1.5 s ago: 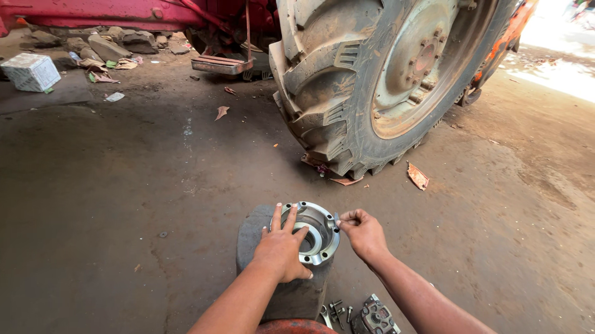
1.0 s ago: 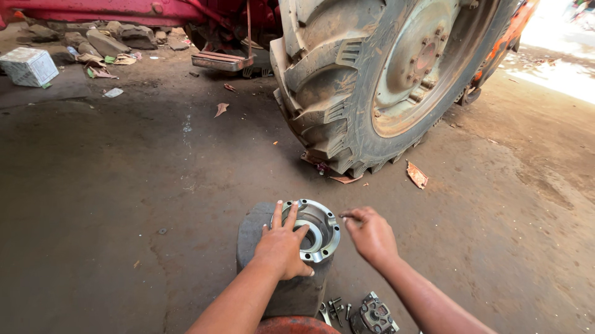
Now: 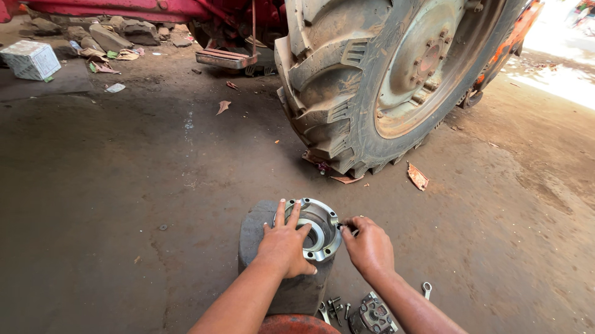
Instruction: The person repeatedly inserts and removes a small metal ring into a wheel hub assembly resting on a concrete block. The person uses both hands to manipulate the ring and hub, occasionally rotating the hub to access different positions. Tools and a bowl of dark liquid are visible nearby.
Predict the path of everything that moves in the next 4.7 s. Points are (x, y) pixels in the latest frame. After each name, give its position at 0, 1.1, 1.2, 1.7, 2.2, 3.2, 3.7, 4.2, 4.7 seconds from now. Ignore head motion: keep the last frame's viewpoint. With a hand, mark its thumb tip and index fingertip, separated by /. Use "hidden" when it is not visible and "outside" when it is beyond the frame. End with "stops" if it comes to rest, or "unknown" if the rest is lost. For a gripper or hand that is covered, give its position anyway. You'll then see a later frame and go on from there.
small dark scraper blade: (342, 225) (338, 228) (339, 233) (341, 242) (341, 245) (338, 244) (339, 246) (338, 240) (334, 246)
right hand: (344, 229)/(346, 225) (324, 275)/(342, 234) (329, 277)/(349, 235) (342, 251)/(340, 234) (346, 255)/(345, 243) (340, 250)/(336, 241) (334, 250)/(334, 243) (335, 242)/(340, 241) (329, 279)/(337, 251)

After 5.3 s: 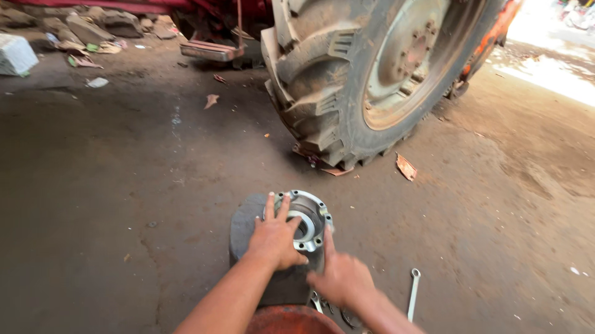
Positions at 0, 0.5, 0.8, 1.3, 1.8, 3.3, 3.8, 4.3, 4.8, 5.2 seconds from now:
small dark scraper blade: (328, 227) (333, 219) (332, 219) (330, 237) (349, 233) (333, 216) (330, 225) (330, 225) (329, 213) (332, 215)
left hand: (304, 266)/(298, 217) (303, 267)/(299, 219) (303, 265)/(298, 218) (311, 270)/(298, 219) (327, 243)/(316, 235) (309, 260)/(305, 237) stops
right hand: (312, 277)/(335, 225) (314, 274)/(335, 220) (315, 273)/(334, 218) (329, 246)/(326, 227) (357, 242)/(354, 235) (322, 263)/(333, 219) (318, 267)/(335, 222) (317, 265)/(332, 220) (324, 262)/(331, 215) (327, 260)/(332, 213)

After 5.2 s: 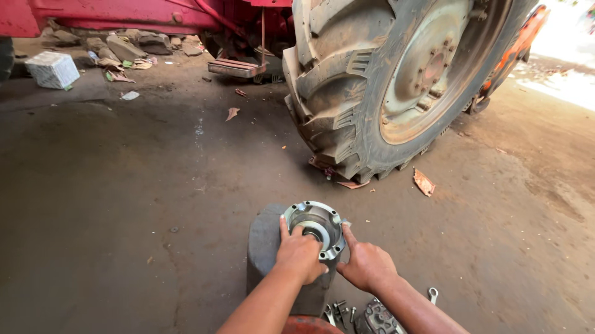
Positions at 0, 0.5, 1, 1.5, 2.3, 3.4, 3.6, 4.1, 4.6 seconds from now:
small dark scraper blade: (346, 224) (342, 215) (345, 216) (342, 220) (348, 236) (344, 225) (344, 221) (348, 229) (345, 221)
right hand: (340, 269)/(346, 222) (351, 264)/(345, 216) (354, 265)/(344, 216) (350, 265)/(344, 214) (348, 289)/(352, 234) (350, 263)/(345, 219) stops

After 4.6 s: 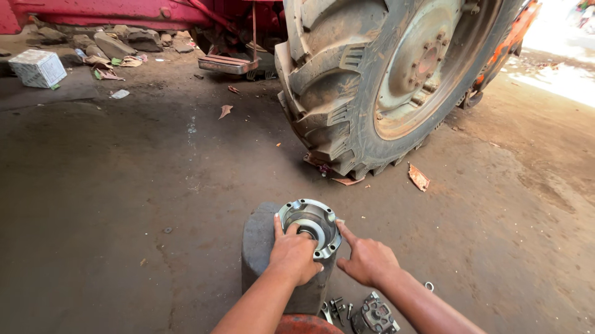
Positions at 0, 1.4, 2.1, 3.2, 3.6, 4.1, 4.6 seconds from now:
small dark scraper blade: (340, 222) (337, 243) (336, 236) (349, 238) (345, 234) (338, 238) (339, 225)
right hand: (343, 267)/(340, 220) (318, 288)/(341, 236) (318, 281)/(345, 237) (356, 239)/(354, 237) (343, 235)/(344, 233) (340, 272)/(341, 233) (335, 275)/(338, 228)

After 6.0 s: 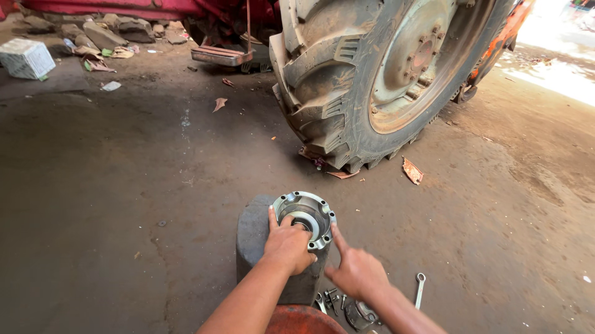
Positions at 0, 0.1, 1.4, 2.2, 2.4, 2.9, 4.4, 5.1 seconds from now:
round silver metal hub housing: (303, 221) (302, 221) hidden outside (362, 272) (301, 215) (302, 221) (302, 220)
left hand: (314, 260)/(309, 237) (315, 261)/(309, 237) (386, 333)/(375, 301) (389, 333)/(372, 298) (376, 311)/(356, 279) (318, 255)/(308, 233) (315, 259)/(307, 236) (317, 260)/(309, 237)

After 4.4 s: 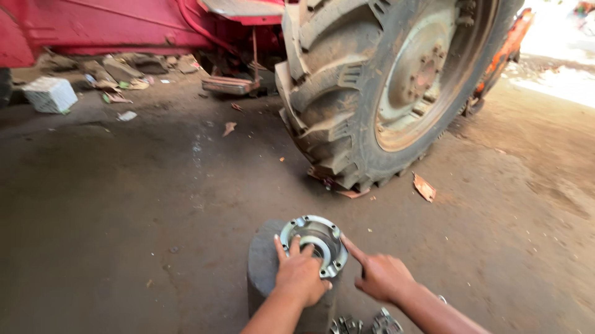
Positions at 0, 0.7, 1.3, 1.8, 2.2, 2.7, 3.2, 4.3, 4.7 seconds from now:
small dark scraper blade: (343, 238) (343, 258) (344, 244) (343, 259) (345, 258) (347, 238) (344, 243) (348, 272) (375, 249)
left hand: (327, 286)/(318, 262) (328, 288)/(320, 263) (327, 287)/(319, 264) (327, 286)/(319, 262) (328, 286)/(319, 262) (328, 286)/(320, 261) (328, 287)/(319, 263) (328, 285)/(318, 257) (352, 297)/(336, 247)
right hand: (357, 279)/(341, 232) (351, 295)/(346, 248) (331, 295)/(350, 244) (335, 300)/(349, 243) (343, 301)/(347, 242) (343, 298)/(350, 243) (340, 298)/(349, 240) (353, 277)/(347, 265) (383, 256)/(377, 249)

